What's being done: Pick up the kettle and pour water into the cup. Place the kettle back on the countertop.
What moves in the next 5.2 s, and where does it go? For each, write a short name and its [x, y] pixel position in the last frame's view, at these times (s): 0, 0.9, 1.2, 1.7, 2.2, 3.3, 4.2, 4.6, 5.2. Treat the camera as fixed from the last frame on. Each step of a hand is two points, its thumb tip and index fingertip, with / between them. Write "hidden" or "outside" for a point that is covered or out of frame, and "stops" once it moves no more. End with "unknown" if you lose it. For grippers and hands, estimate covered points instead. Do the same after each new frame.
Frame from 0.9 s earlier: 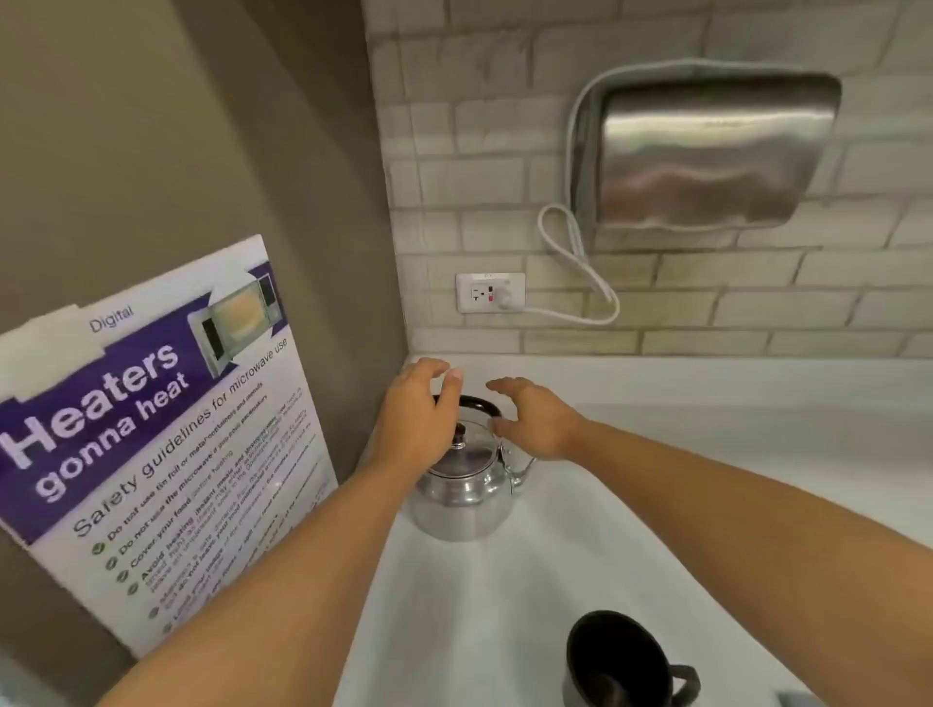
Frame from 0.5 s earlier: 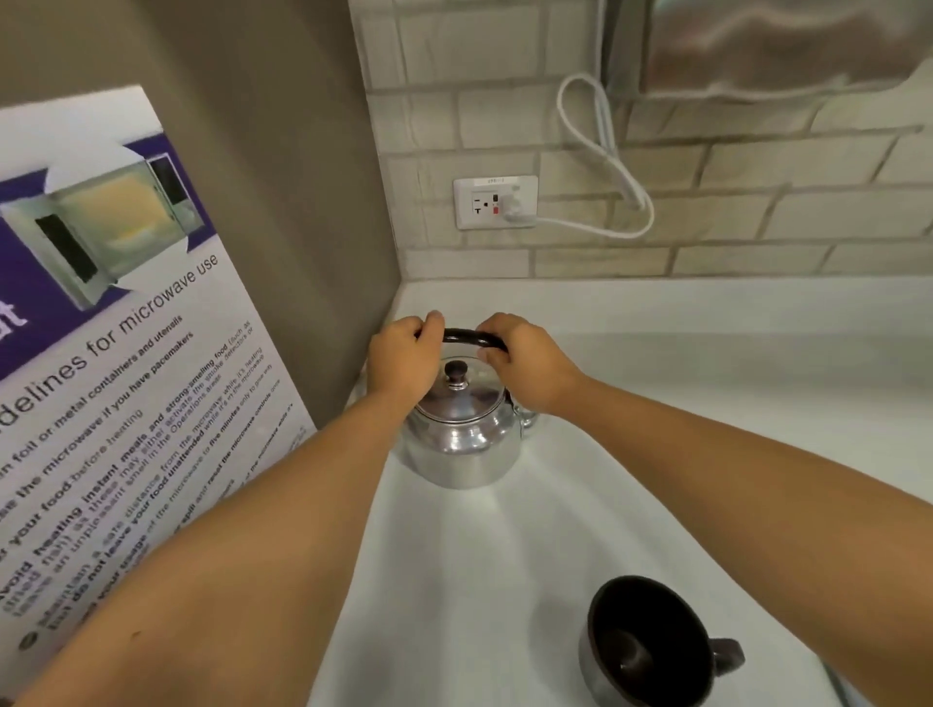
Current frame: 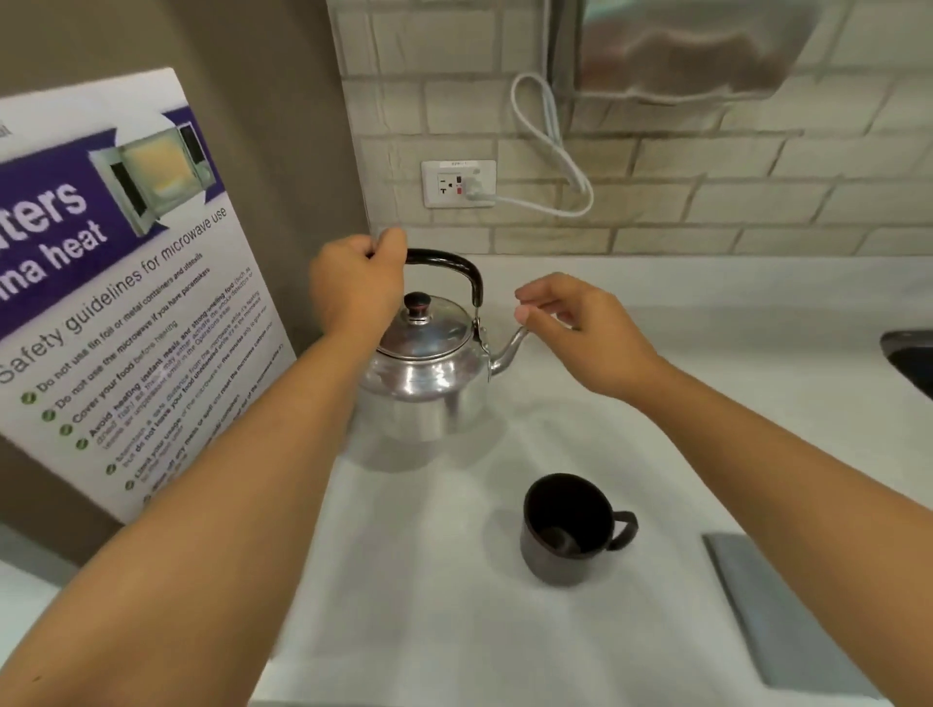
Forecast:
silver kettle with black handle: [423, 364] [423, 527] [432, 491] [449, 468] [440, 455] [444, 456] [432, 461] [435, 376] [435, 361]
left hand: [392, 237]/[378, 281] [405, 349]/[389, 402] [441, 337]/[426, 374] [493, 314]/[475, 346] [497, 297]/[474, 325] [506, 302]/[483, 336] [417, 302]/[406, 338] [413, 270]/[405, 301] [412, 279]/[406, 305]
right hand: [518, 309]/[514, 297] [631, 469]/[639, 517] [629, 459]/[632, 506] [627, 459]/[632, 503] [628, 459]/[632, 503] [626, 460]/[623, 500] [614, 419]/[618, 440] [468, 300]/[469, 287] [460, 299]/[461, 295]

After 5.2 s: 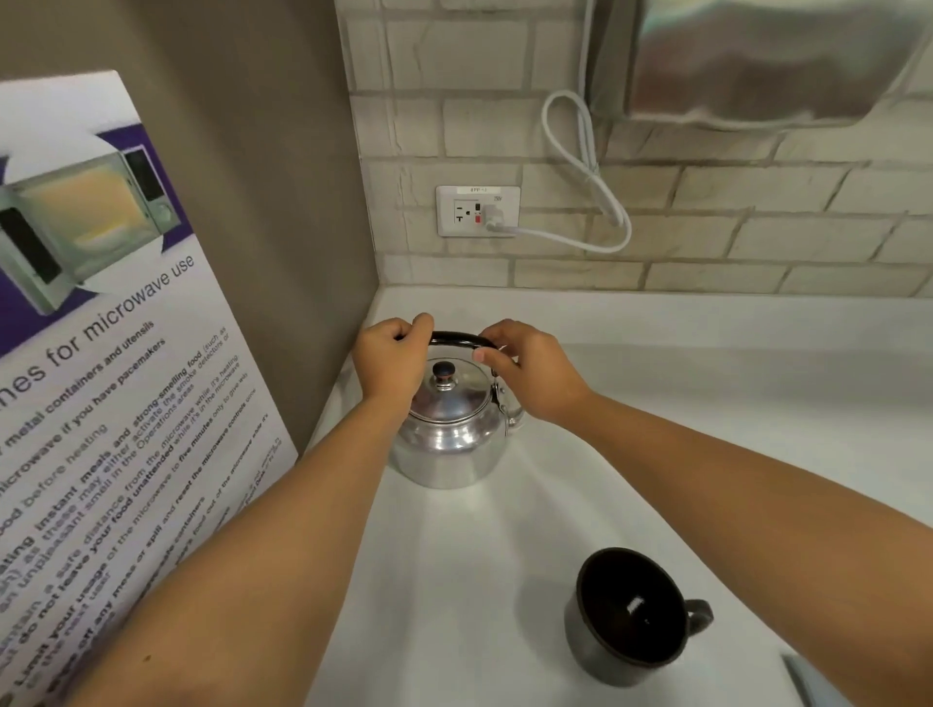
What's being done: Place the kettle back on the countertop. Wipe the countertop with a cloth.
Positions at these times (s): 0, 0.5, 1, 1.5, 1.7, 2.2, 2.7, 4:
gray folded cloth: [812, 685] [812, 685] [812, 685] [812, 685] [812, 685] [749, 596] outside outside
left hand: [421, 323]/[415, 353] [392, 327]/[402, 312] [391, 346]/[404, 338] [452, 403]/[445, 371] [500, 555]/[482, 509] [514, 644]/[484, 579] [422, 642]/[421, 597] [495, 631]/[466, 567]
right hand: [478, 349]/[478, 343] [496, 328]/[484, 320] [498, 348]/[491, 354] [665, 389]/[637, 381] [814, 610]/[788, 580] [721, 615]/[699, 599] outside outside/[789, 662]

